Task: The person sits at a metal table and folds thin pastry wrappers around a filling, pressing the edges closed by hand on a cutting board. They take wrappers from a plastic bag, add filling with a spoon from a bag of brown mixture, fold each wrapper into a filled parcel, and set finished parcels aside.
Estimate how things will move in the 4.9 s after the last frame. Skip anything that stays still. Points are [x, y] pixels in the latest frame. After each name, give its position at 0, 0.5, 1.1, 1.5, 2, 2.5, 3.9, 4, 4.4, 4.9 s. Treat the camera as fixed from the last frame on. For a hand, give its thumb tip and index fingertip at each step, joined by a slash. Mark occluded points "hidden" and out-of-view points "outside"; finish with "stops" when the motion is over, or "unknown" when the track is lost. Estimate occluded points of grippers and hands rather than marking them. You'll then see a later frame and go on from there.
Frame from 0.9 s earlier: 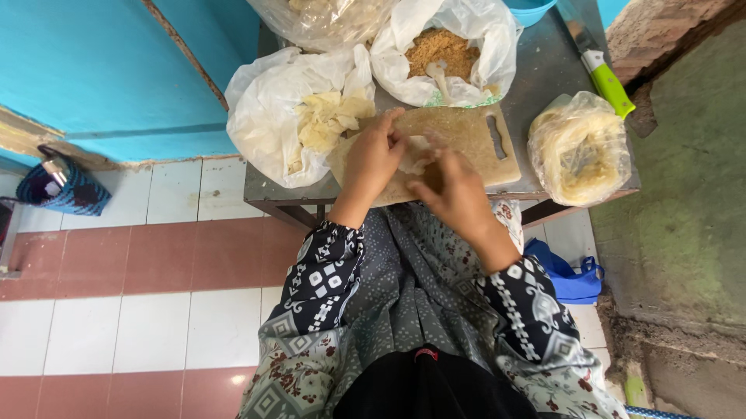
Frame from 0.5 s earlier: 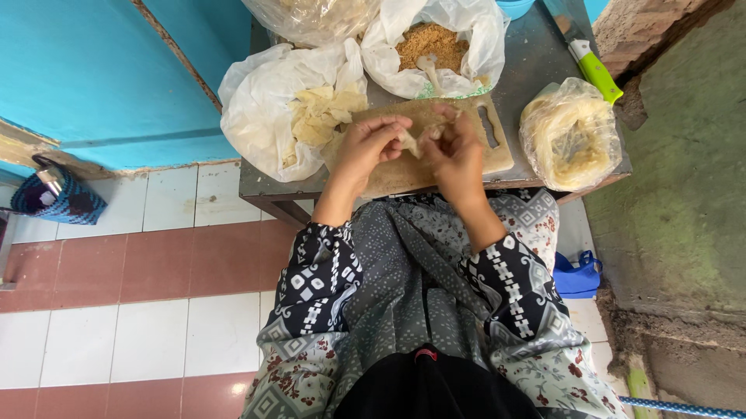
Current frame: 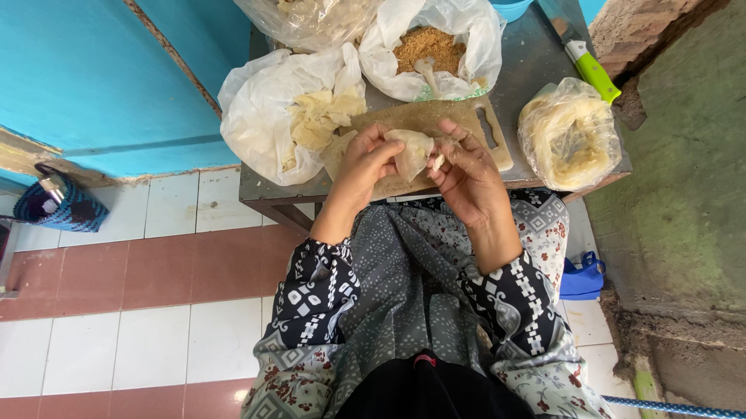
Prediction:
small crumpled pastry scrap: [437, 162] [466, 144] [439, 134] stops
left hand: [396, 141]/[400, 137] [411, 147]/[416, 129] [338, 154]/[331, 138] [338, 153]/[337, 147] [371, 160]/[368, 147] [377, 160]/[373, 147] [395, 152]/[381, 151] [396, 153]/[386, 151] [402, 150]/[393, 151] [390, 153]/[381, 139]
right hand: [450, 144]/[444, 124] [482, 141]/[484, 108] [444, 127]/[444, 100] [487, 142]/[491, 120] [576, 168]/[556, 157] [588, 162]/[566, 165] [434, 152]/[415, 138] [442, 154]/[415, 134] [449, 151]/[425, 131] [442, 86]/[427, 55]

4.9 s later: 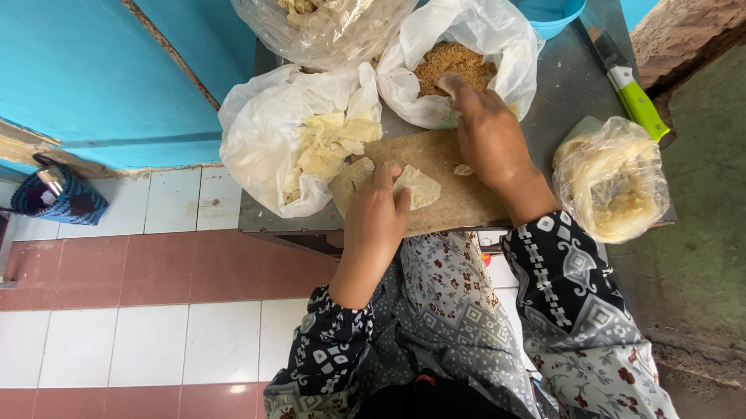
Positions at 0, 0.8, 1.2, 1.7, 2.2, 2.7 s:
white plastic spoon: [451, 87] [473, 83] [448, 164] [431, 194] [454, 151] [480, 94]
left hand: [404, 188]/[394, 171] [394, 192]/[387, 171] [394, 196]/[384, 168] [394, 200]/[383, 164] [398, 193]/[382, 155] [406, 202]/[395, 172]
right hand: [466, 115]/[452, 81] [510, 77]/[532, 55] [499, 157]/[512, 132] [453, 230]/[451, 221] [480, 202]/[482, 213] [441, 177]/[450, 137]

